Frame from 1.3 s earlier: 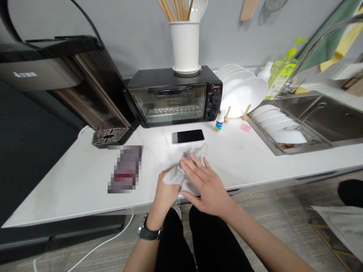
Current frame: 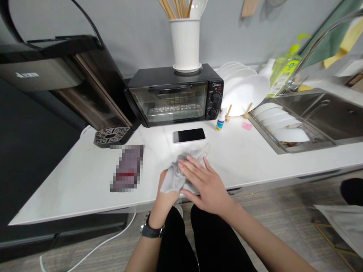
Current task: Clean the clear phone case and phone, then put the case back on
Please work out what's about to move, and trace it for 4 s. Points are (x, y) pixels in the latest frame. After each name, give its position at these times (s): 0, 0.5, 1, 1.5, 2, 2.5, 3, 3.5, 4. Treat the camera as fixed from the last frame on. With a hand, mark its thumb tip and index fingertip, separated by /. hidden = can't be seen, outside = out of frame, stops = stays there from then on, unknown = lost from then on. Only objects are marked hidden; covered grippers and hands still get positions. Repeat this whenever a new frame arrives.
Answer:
clear phone case: (196, 159) (196, 160) (196, 160) (190, 165) (189, 167) stops
grey cleaning cloth: (179, 173) (174, 180) (173, 181) (190, 164) (188, 164) (189, 161) (189, 159) (189, 162) (193, 157)
right hand: (183, 190)/(179, 164) (177, 205)/(172, 173) (176, 211)/(171, 176) (195, 163)/(189, 145) (185, 159)/(185, 154) (189, 155)/(185, 147) (186, 155)/(182, 146) (190, 156)/(185, 148) (193, 152)/(188, 147)

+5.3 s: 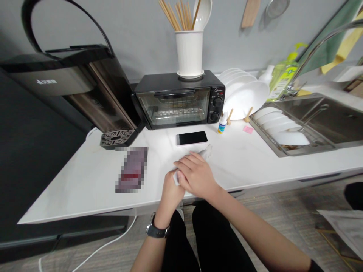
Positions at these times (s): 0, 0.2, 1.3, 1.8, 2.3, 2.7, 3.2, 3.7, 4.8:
clear phone case: (200, 156) (189, 169) (199, 156) (200, 157) (201, 157) (202, 158) (203, 156) hidden (197, 157)
grey cleaning cloth: (177, 178) (191, 160) (177, 174) (175, 175) (176, 177) (174, 180) (178, 175) (178, 172) (196, 140)
right hand: (179, 170)/(174, 165) (191, 156)/(184, 155) (175, 173)/(172, 164) (167, 186)/(169, 167) (178, 173)/(174, 161) (174, 176)/(168, 165) (180, 170)/(176, 164) (176, 177)/(171, 166) (198, 135)/(195, 123)

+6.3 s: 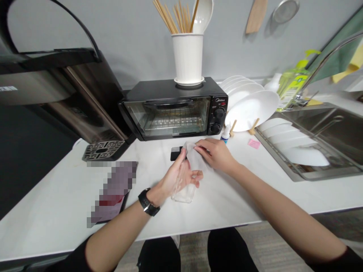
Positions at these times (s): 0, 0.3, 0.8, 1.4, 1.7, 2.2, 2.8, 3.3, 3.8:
clear phone case: (185, 178) (187, 178) (186, 177) (183, 172) (180, 175) (187, 144) (185, 156) (186, 160) (181, 152)
grey cleaning cloth: (195, 156) (198, 159) (196, 158) (197, 155) (193, 165) (199, 150) (194, 161) stops
left hand: (187, 147)/(199, 165) (188, 148)/(204, 165) (187, 148)/(207, 163) (193, 153)/(205, 169) (200, 165)/(199, 184) (172, 144)/(190, 161) (182, 153)/(180, 168) (180, 152)/(180, 170) (175, 147)/(178, 166)
right hand: (195, 147)/(194, 150) (193, 147)/(198, 153) (193, 148)/(192, 152) (196, 144)/(198, 150) (193, 156)/(181, 153) (199, 141)/(201, 149) (192, 147)/(196, 151) (191, 150)/(202, 157) (191, 152)/(191, 155)

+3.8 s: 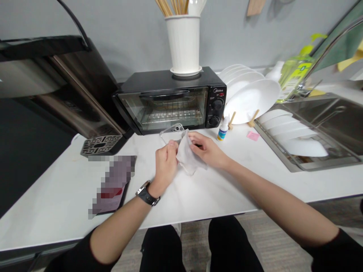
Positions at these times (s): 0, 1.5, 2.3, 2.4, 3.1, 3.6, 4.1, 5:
clear phone case: (178, 145) (186, 151) (191, 156) (189, 154) (180, 145) (181, 146) (187, 152) (192, 165)
grey cleaning cloth: (189, 155) (193, 149) (198, 154) (195, 154) (195, 155) (193, 149) (189, 146) (194, 146)
left hand: (172, 140)/(176, 159) (183, 146)/(184, 165) (191, 150)/(188, 169) (188, 149)/(187, 167) (175, 143)/(186, 155) (173, 141)/(184, 157) (179, 142)/(183, 158) (179, 143)/(204, 155)
right hand: (189, 145)/(189, 148) (190, 139)/(200, 148) (191, 135)/(204, 147) (190, 137)/(197, 147) (190, 139)/(201, 149) (189, 142)/(193, 148) (189, 142)/(183, 138) (194, 139)/(185, 128)

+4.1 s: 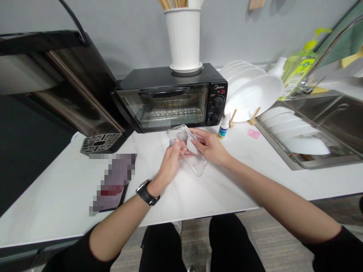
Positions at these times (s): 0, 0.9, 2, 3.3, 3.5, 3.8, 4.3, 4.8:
clear phone case: (187, 150) (193, 163) (185, 165) (185, 165) (184, 167) (184, 164) (185, 161) (187, 167)
grey cleaning cloth: (189, 144) (194, 144) (198, 148) (199, 147) (196, 146) (194, 143) (196, 142) (195, 145)
left hand: (179, 139)/(183, 156) (179, 141)/(204, 153) (185, 137)/(194, 164) (186, 138)/(196, 165) (186, 139)/(195, 166) (184, 138)/(190, 161) (181, 136)/(191, 158) (186, 139)/(191, 162)
right hand: (189, 140)/(183, 135) (194, 136)/(184, 126) (192, 136)/(197, 146) (192, 138)/(189, 142) (191, 140)/(188, 133) (192, 138)/(188, 139) (194, 132)/(190, 128) (195, 141)/(194, 142)

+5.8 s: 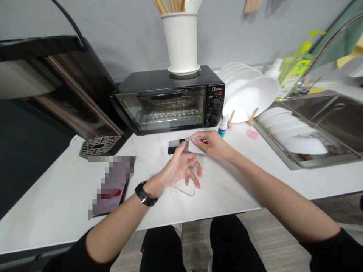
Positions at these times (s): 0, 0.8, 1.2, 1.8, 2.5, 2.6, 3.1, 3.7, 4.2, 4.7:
clear phone case: (187, 168) (191, 158) (189, 156) (187, 153) (189, 156) (190, 156) (188, 155) (189, 155) (189, 155) (187, 152)
grey cleaning cloth: (195, 147) (201, 143) (201, 144) (195, 142) (198, 143) (197, 142) (197, 142) (199, 142) (197, 142) (195, 138)
left hand: (185, 140)/(190, 164) (180, 139)/(195, 152) (179, 137)/(195, 147) (175, 135)/(187, 143) (179, 138)/(190, 143) (180, 138)/(190, 144) (177, 135)/(188, 142) (179, 137)/(192, 143) (179, 136)/(193, 142) (176, 135)/(188, 141)
right hand: (191, 141)/(192, 145) (192, 134)/(197, 143) (190, 138)/(193, 144) (190, 139)/(190, 137) (191, 136)/(191, 136) (192, 135)/(192, 136) (191, 137)/(192, 136) (193, 135)/(193, 134) (192, 135)/(194, 134) (192, 138)/(190, 135)

